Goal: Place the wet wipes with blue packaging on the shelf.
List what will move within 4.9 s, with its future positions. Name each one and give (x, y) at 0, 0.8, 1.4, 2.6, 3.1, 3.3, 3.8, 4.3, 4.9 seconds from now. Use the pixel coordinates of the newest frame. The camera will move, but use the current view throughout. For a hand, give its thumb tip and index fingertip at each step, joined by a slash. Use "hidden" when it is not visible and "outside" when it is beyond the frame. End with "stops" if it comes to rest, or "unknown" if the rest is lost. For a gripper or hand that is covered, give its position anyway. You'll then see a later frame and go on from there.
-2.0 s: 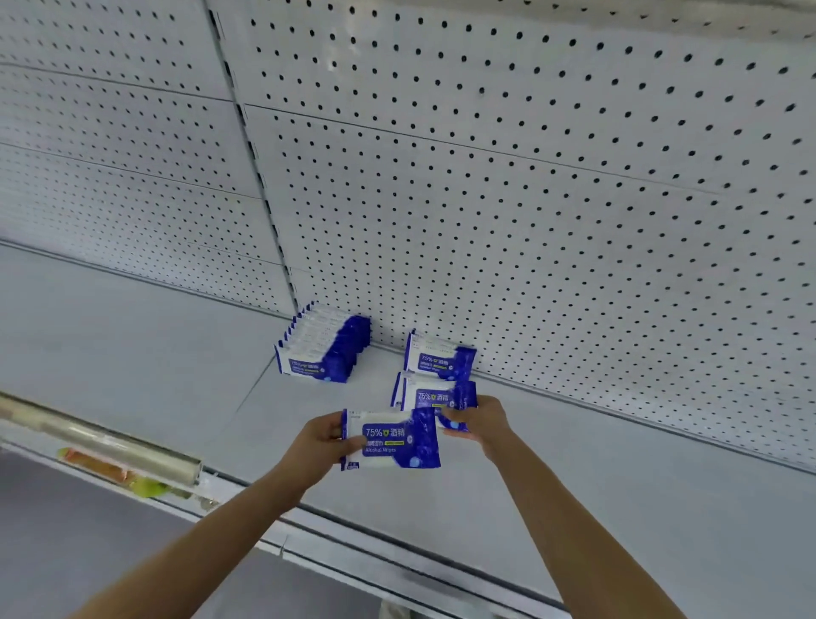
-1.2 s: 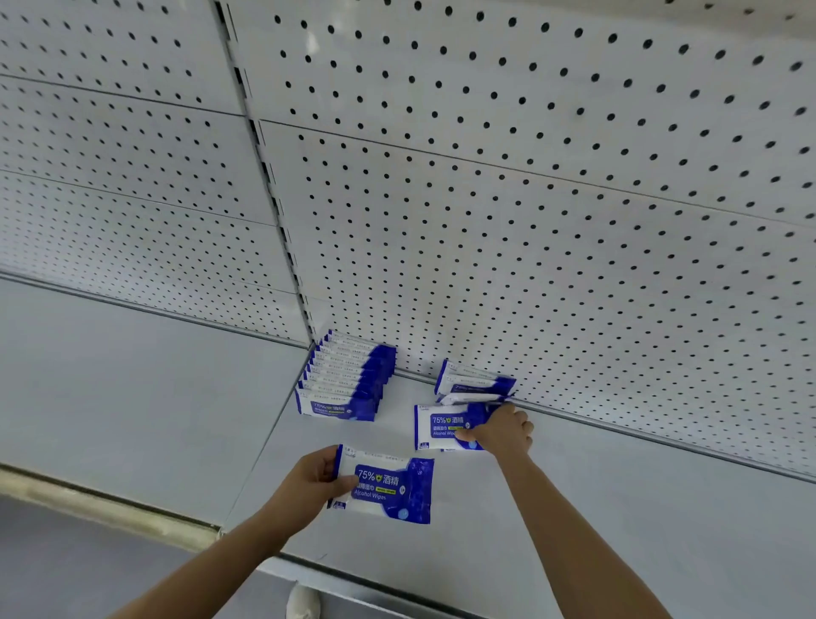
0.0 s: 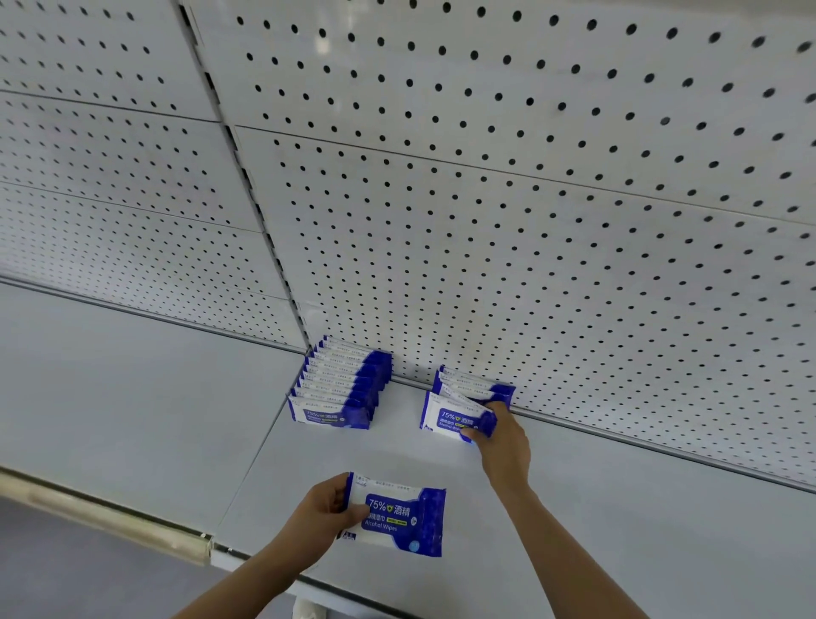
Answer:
blue and white wipes pack: (393, 516) (414, 506) (462, 446) (463, 422) stops
left hand: (368, 507)/(369, 491) (387, 499)/(390, 484) (434, 438)/(435, 426) (500, 425)/(507, 395) outside outside outside outside outside
right hand: (464, 430)/(483, 408) (473, 418)/(496, 409) (486, 455)/(495, 450) (574, 441)/(578, 417) outside outside outside outside outside

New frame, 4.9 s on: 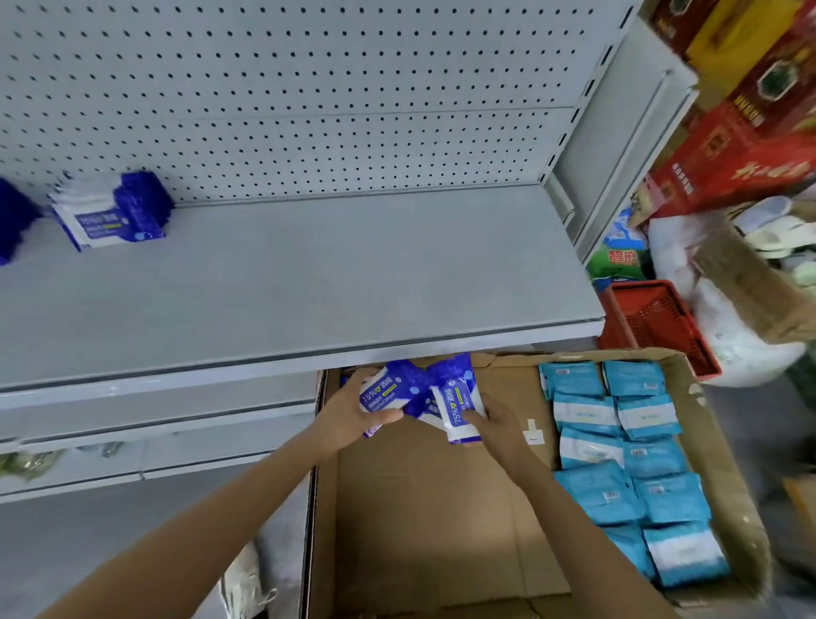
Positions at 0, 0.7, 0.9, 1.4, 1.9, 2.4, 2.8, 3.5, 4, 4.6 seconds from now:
blue and white wipes pack: (393, 391) outside outside outside (10, 282) (37, 263) (90, 255) (119, 264) (104, 235) (116, 234)
blue and white wipes pack: (456, 398) (187, 338) (95, 311) (78, 252) (111, 232) (111, 230) (78, 223) (78, 223) hidden hidden
left hand: (402, 413)/(385, 377) outside outside outside outside outside (40, 249)/(50, 242) (77, 270)/(70, 256) (63, 238)/(49, 227) (67, 230)/(50, 220)
right hand: (462, 411)/(463, 407) (128, 345)/(144, 356) (23, 301)/(43, 306) (55, 257)/(62, 243) (108, 229)/(124, 230) (114, 219)/(154, 211) (89, 243)/(103, 234) (111, 267)/(142, 243) (114, 222)/(127, 210) (129, 227)/(138, 218)

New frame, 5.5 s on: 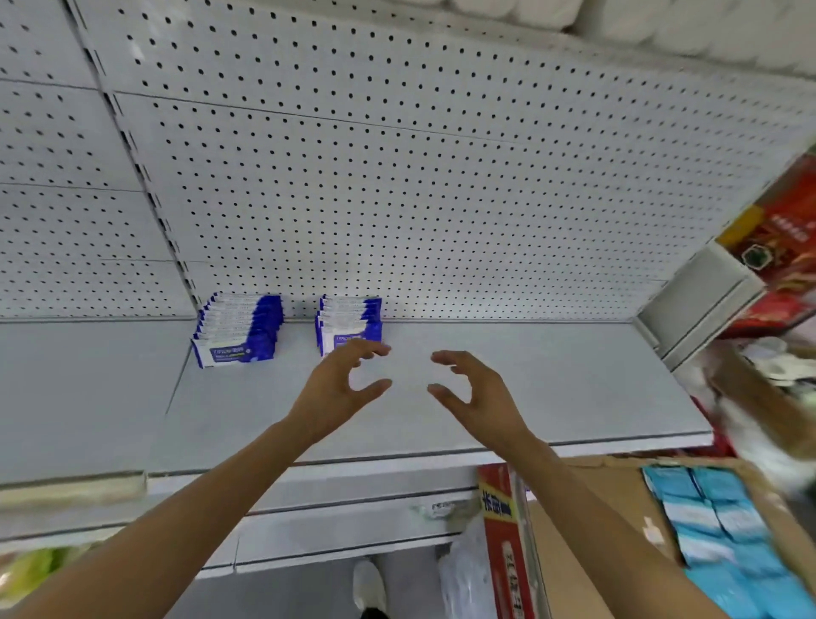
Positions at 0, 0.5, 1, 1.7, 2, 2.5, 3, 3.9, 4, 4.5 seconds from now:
blue and white wipes pack: hidden (581, 510) (536, 479) (576, 526) (594, 511) (434, 457) (347, 396) (340, 376) (338, 375) (353, 361)
blue and white wipes pack: hidden (622, 521) (593, 497) (613, 506) (636, 493) (508, 439) (408, 376) (352, 336) stops
left hand: (391, 384)/(389, 352) (567, 516)/(562, 480) (550, 494)/(542, 467) (577, 505)/(565, 498) (589, 502)/(578, 485) (424, 455)/(421, 433) (339, 405)/(325, 392) (329, 377)/(318, 369) (327, 375)/(318, 367) (339, 368)/(331, 359)
right hand: (431, 385)/(435, 358) (599, 519)/(598, 492) (616, 525)/(612, 507) (612, 512)/(618, 510) (637, 492)/(636, 494) (506, 447)/(509, 434) (412, 393)/(413, 379) (363, 341)/(375, 342) (363, 342)/(374, 341) (372, 343)/(385, 339)

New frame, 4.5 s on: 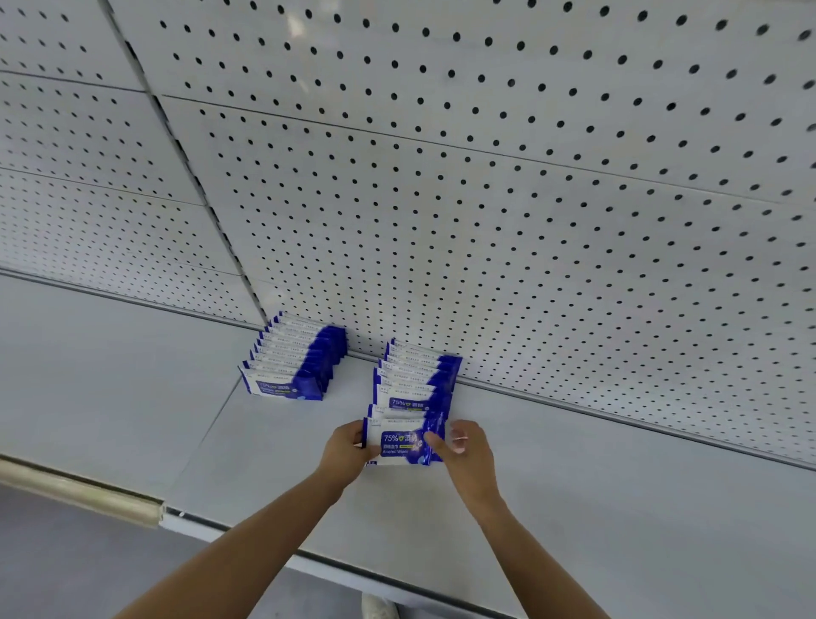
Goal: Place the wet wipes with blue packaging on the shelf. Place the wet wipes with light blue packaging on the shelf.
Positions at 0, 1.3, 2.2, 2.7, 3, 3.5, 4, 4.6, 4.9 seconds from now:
blue and white wipes pack: (403, 440) (410, 418) stops
left hand: (382, 449)/(378, 429) (373, 413)/(369, 403) (371, 617)/(380, 557) outside outside outside outside outside outside
right hand: (429, 433)/(449, 425) (428, 427)/(439, 418) outside/(467, 589) outside outside outside outside outside outside

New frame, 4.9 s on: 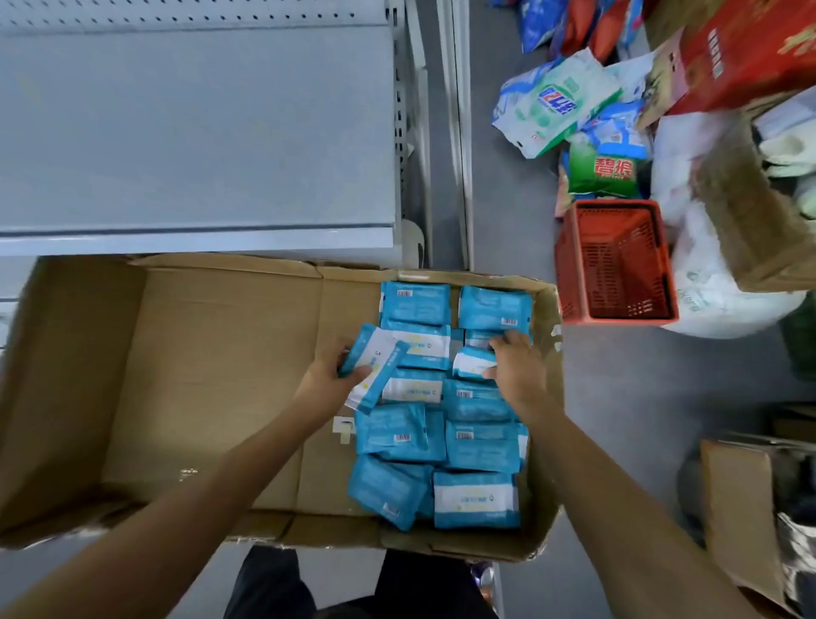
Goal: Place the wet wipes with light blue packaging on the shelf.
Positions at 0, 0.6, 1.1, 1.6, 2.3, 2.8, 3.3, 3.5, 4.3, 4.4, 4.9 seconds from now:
light blue wipes pack: (374, 366) (73, 378) outside outside outside outside outside outside outside stops
light blue wipes pack: (482, 364) (222, 382) outside outside outside outside outside stops
left hand: (367, 367)/(364, 354) (57, 365)/(64, 355) outside outside outside outside outside outside outside outside outside
right hand: (486, 373)/(493, 346) (231, 351)/(252, 390) outside outside outside outside outside outside outside outside outside

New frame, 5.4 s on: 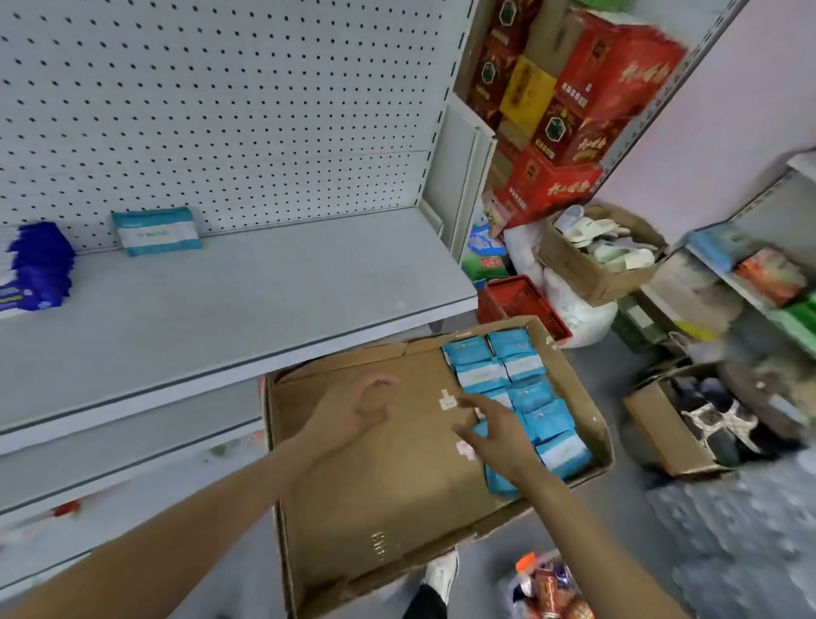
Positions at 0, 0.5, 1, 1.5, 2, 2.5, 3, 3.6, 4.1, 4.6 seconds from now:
light blue wipes pack: (482, 375) (482, 375) (489, 376) (475, 368) (408, 328) (191, 330) (104, 318) (104, 283) (145, 246) (148, 235)
light blue wipes pack: (524, 365) (524, 365) (520, 364) (528, 359) (478, 290) (255, 270) (159, 236) (150, 234) (148, 224) (148, 224)
left hand: (396, 409)/(398, 384) (490, 374)/(480, 358) (485, 380)/(480, 370) (479, 369)/(469, 353) (408, 318)/(396, 323) (188, 337)/(181, 313) (98, 320)/(90, 305) (101, 286)/(70, 273) (118, 257)/(113, 262) (126, 249)/(120, 251)
right hand: (453, 428)/(458, 403) (549, 376)/(550, 367) (522, 366)/(537, 345) (529, 358)/(535, 351) (487, 290)/(480, 287) (263, 273)/(265, 263) (165, 233)/(173, 229) (166, 221)/(195, 223) (177, 249)/(175, 243) (176, 233)/(185, 239)

